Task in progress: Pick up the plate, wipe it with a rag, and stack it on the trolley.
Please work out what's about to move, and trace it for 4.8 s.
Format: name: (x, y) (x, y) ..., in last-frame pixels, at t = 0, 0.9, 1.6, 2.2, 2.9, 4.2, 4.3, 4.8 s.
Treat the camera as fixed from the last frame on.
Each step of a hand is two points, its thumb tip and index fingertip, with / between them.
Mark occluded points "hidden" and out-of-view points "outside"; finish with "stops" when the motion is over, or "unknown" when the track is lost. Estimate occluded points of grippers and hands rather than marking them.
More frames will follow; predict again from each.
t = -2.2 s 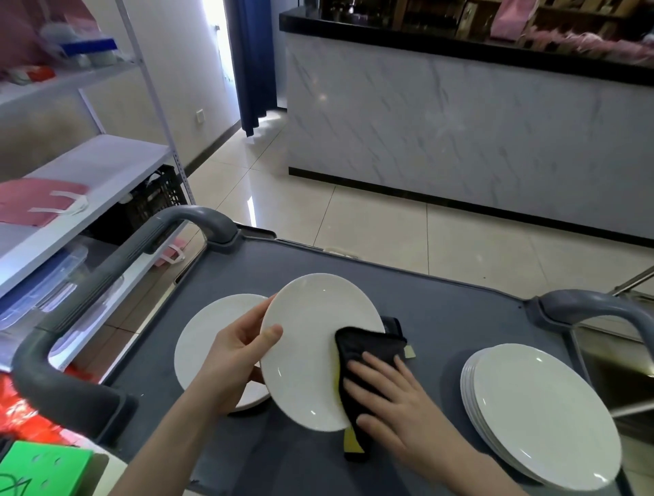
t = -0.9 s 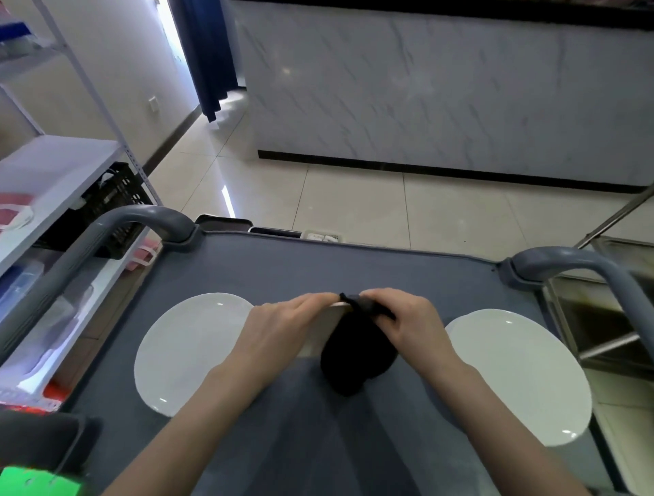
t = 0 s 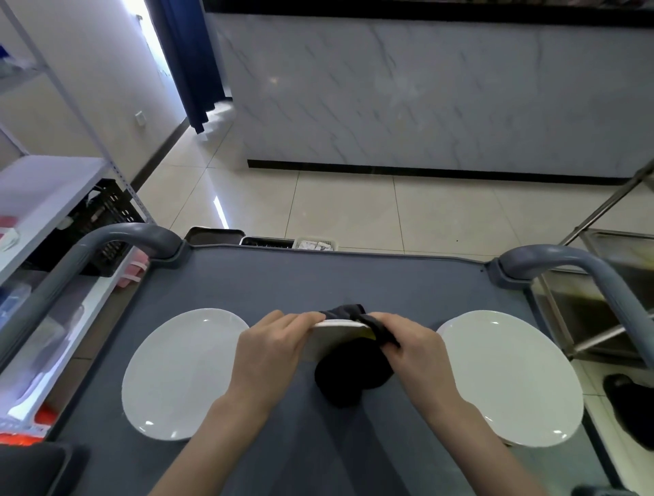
white round plate: (332, 337) (328, 334) (327, 335) (323, 332) (314, 339) (315, 333) (314, 334) (308, 330)
dark gray and yellow rag: (354, 360) (359, 364) (356, 368) (353, 365) (344, 366) (342, 363) (342, 366) (333, 360)
left hand: (301, 330)/(316, 322) (287, 316)/(291, 317) (286, 319)/(286, 319) (273, 320)/(279, 318) (267, 326)/(272, 325) (266, 323)/(269, 320) (270, 322)/(271, 319) (286, 312)/(289, 308)
right hand: (382, 339)/(365, 316) (385, 334)/(365, 312) (389, 336)/(371, 316) (388, 340)/(367, 312) (380, 334)/(358, 312) (377, 338)/(356, 310) (374, 335)/(353, 314) (357, 327)/(339, 306)

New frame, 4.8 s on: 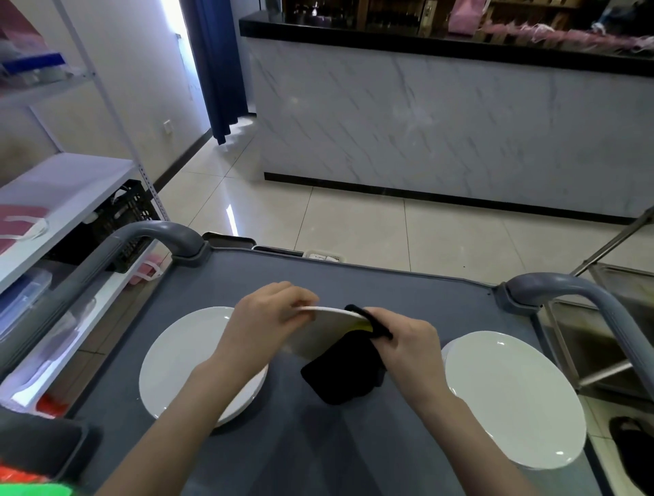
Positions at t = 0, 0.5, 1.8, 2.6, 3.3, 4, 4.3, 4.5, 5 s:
white round plate: (325, 331) (323, 328) (321, 336) (316, 339) (294, 351) (277, 339) (273, 357) (275, 348) (276, 347)
dark gray and yellow rag: (346, 362) (352, 360) (347, 366) (335, 369) (342, 363) (326, 356) (332, 366) (320, 359) (321, 347)
left hand: (305, 313)/(309, 309) (300, 314)/(307, 314) (296, 306)/(298, 312) (321, 322)/(321, 319) (277, 353)/(275, 320) (260, 360)/(247, 303) (246, 370)/(234, 315) (252, 360)/(232, 300) (250, 358)/(238, 297)
right hand: (371, 333)/(355, 311) (361, 325)/(348, 307) (369, 333)/(355, 317) (348, 342)/(337, 327) (340, 396)/(309, 364) (284, 336)/(288, 290) (290, 382)/(283, 331) (268, 375)/(258, 323) (261, 331)/(255, 285)

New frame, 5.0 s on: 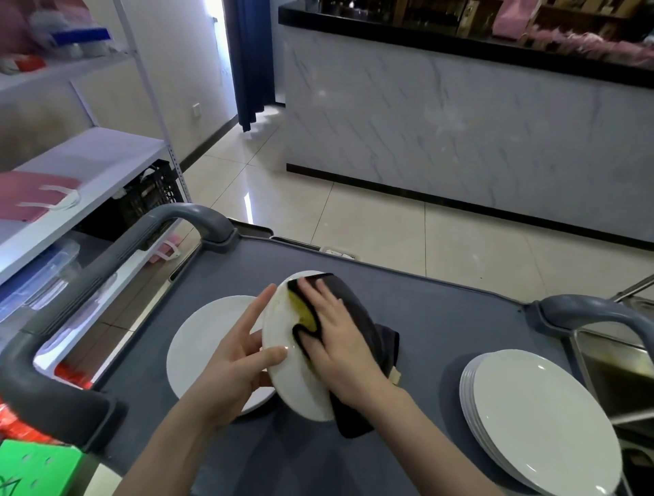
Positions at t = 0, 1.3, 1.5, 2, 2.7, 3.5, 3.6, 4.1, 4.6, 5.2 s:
white round plate: (312, 346) (295, 323) (300, 323) (353, 314) (494, 368) (545, 427) (545, 426) (535, 423) (545, 422) (545, 422)
dark gray and yellow rag: (347, 348) (341, 371) (336, 383) (346, 370) stops
left hand: (285, 353)/(277, 290) (267, 328)/(261, 288) (265, 322)/(259, 281) (309, 293)/(314, 283) (423, 341)/(446, 326) (484, 396)/(502, 375) (483, 394)/(502, 374) (475, 390)/(498, 377) (373, 355)/(386, 347) (210, 351)/(212, 327)
right hand: (299, 328)/(296, 280) (336, 411)/(312, 358) (349, 381)/(361, 326) (411, 341)/(401, 315) (571, 400)/(580, 377) (624, 465)/(637, 466) (622, 466)/(647, 466) (615, 458)/(619, 429) (491, 381)/(483, 366) (292, 349)/(296, 326)

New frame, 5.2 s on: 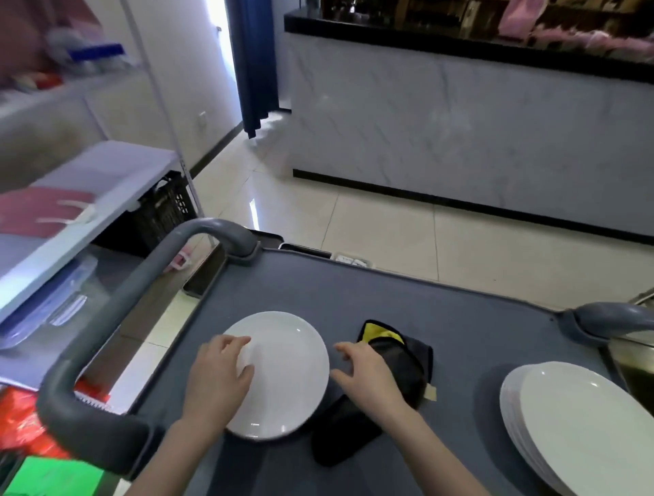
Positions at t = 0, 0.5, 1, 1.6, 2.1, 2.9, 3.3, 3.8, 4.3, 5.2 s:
dark gray and yellow rag: (380, 389) (380, 389) (380, 389) (380, 389) (385, 396) (453, 351) (447, 360) (447, 367) (426, 368) (430, 361)
white round plate: (270, 374) (276, 376) (283, 373) (343, 357) (315, 361) (334, 340) (372, 327) (389, 351) (377, 356) (387, 367)
left hand: (246, 371)/(246, 346) (231, 375)/(221, 339) (242, 370)/(229, 333) (312, 364)/(303, 323) (288, 370)/(270, 331) (308, 350)/(292, 310) (350, 337)/(334, 298) (382, 361)/(361, 306) (363, 362)/(346, 311) (369, 361)/(355, 307)
right hand: (331, 368)/(332, 343) (309, 376)/(318, 340) (331, 372)/(330, 346) (411, 360)/(404, 335) (386, 328)/(392, 318) (491, 293)/(483, 292) (449, 406)/(429, 390) (419, 351)/(414, 301) (422, 377)/(409, 332) (410, 355)/(399, 309)

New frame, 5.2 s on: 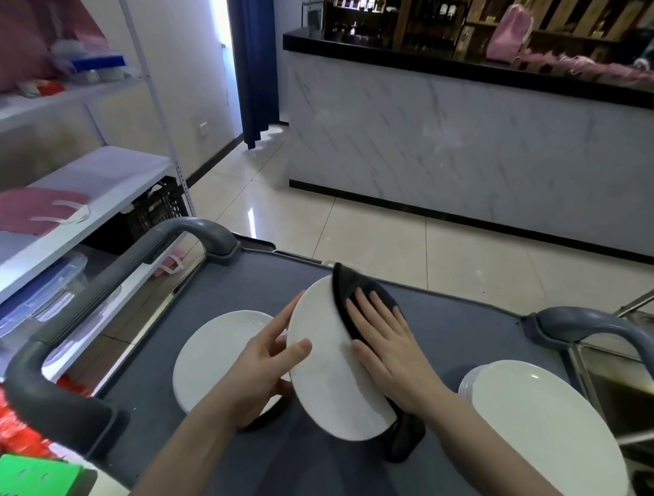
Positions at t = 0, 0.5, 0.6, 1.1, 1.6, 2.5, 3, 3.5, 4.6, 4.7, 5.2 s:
dark gray and yellow rag: (376, 348) (348, 358) (355, 360) (350, 342) (370, 352) (386, 364) (401, 376) (397, 388) (397, 387) (396, 387) (401, 390)
white round plate: (342, 357) (329, 356) (328, 357) (336, 363) (332, 350) (341, 352) (349, 363) (351, 366) (354, 356) stops
left hand: (311, 341)/(306, 294) (292, 343)/(286, 300) (292, 344)/(287, 301) (306, 356)/(308, 320) (299, 344)/(292, 297) (309, 356)/(302, 300) (312, 355)/(314, 307) (324, 362)/(356, 340) (346, 338)/(352, 336) (357, 339)/(357, 338) (345, 335)/(341, 340)
right hand: (353, 340)/(348, 299) (333, 436)/(313, 392) (353, 435)/(334, 393) (311, 391)/(297, 346) (370, 395)/(355, 355) (384, 357)/(378, 346) (394, 340)/(399, 328) (395, 364)/(387, 345) (400, 353)/(379, 334) (398, 353)/(380, 335) (406, 356)/(387, 337)

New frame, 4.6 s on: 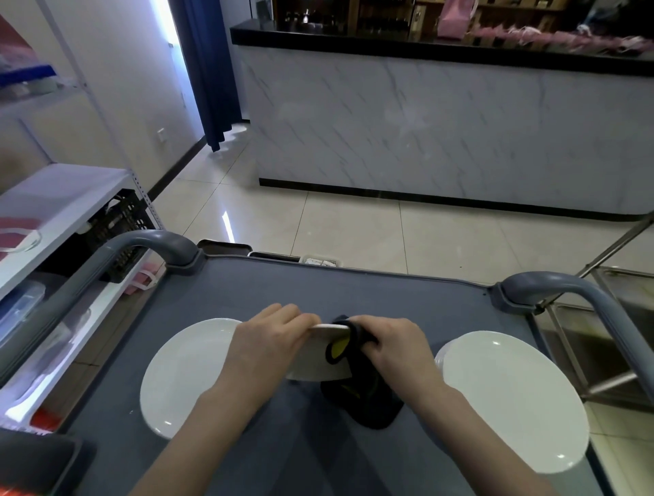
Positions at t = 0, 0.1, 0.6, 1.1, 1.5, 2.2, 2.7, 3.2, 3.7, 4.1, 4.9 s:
left hand: (307, 334)/(312, 331) (317, 334)/(317, 333) (302, 331)/(302, 337) (280, 338)/(284, 337) (316, 324)/(319, 326) (292, 332)/(295, 330) (329, 335)/(319, 337) (315, 330)/(314, 333) (285, 331)/(289, 332) (299, 329)/(299, 325) (276, 340)/(280, 336)
right hand: (363, 341)/(341, 325) (360, 342)/(341, 327) (369, 343)/(349, 327) (385, 349)/(369, 335) (367, 344)/(346, 328) (377, 349)/(355, 329) (361, 347)/(337, 330) (360, 349)/(337, 330) (385, 345)/(367, 326) (375, 343)/(355, 325) (389, 350)/(370, 326)

